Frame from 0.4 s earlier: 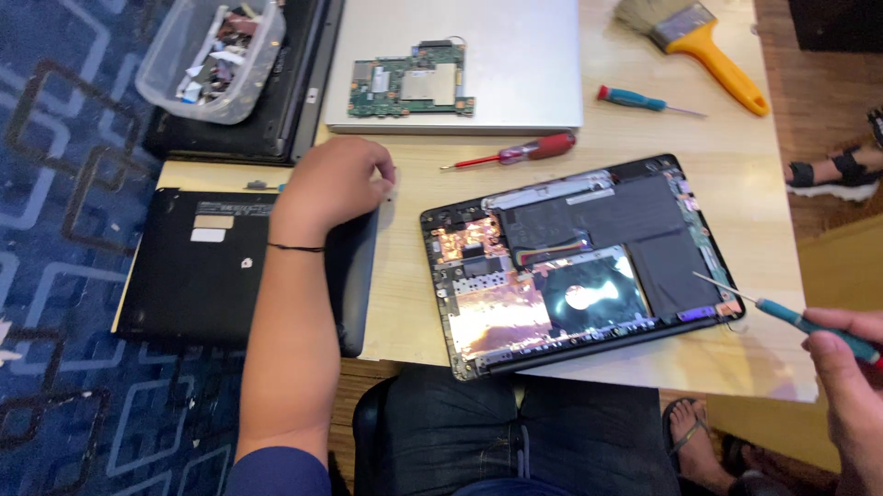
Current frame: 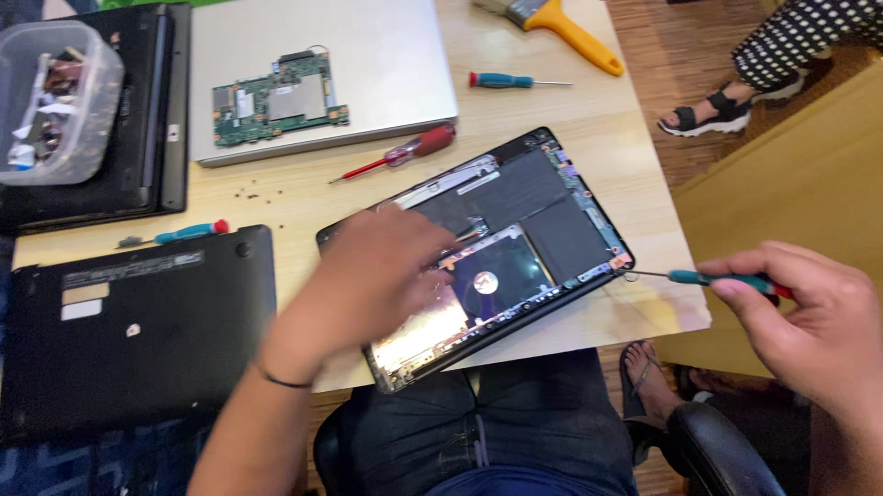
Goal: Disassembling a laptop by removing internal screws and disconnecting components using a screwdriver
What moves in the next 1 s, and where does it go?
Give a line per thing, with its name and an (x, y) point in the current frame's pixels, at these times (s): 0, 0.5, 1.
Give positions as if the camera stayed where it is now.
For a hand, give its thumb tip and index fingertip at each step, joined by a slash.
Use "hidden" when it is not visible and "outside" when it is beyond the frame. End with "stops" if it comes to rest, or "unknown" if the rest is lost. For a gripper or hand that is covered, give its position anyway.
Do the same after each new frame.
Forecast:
teal screwdriver with red cap: (711, 280) (645, 285) (611, 281)
left hand: (449, 283)/(454, 250) (541, 284)/(575, 257) (540, 300)/(570, 256)
right hand: (713, 278)/(700, 270) (652, 292)/(643, 284) (623, 284)/(621, 287)

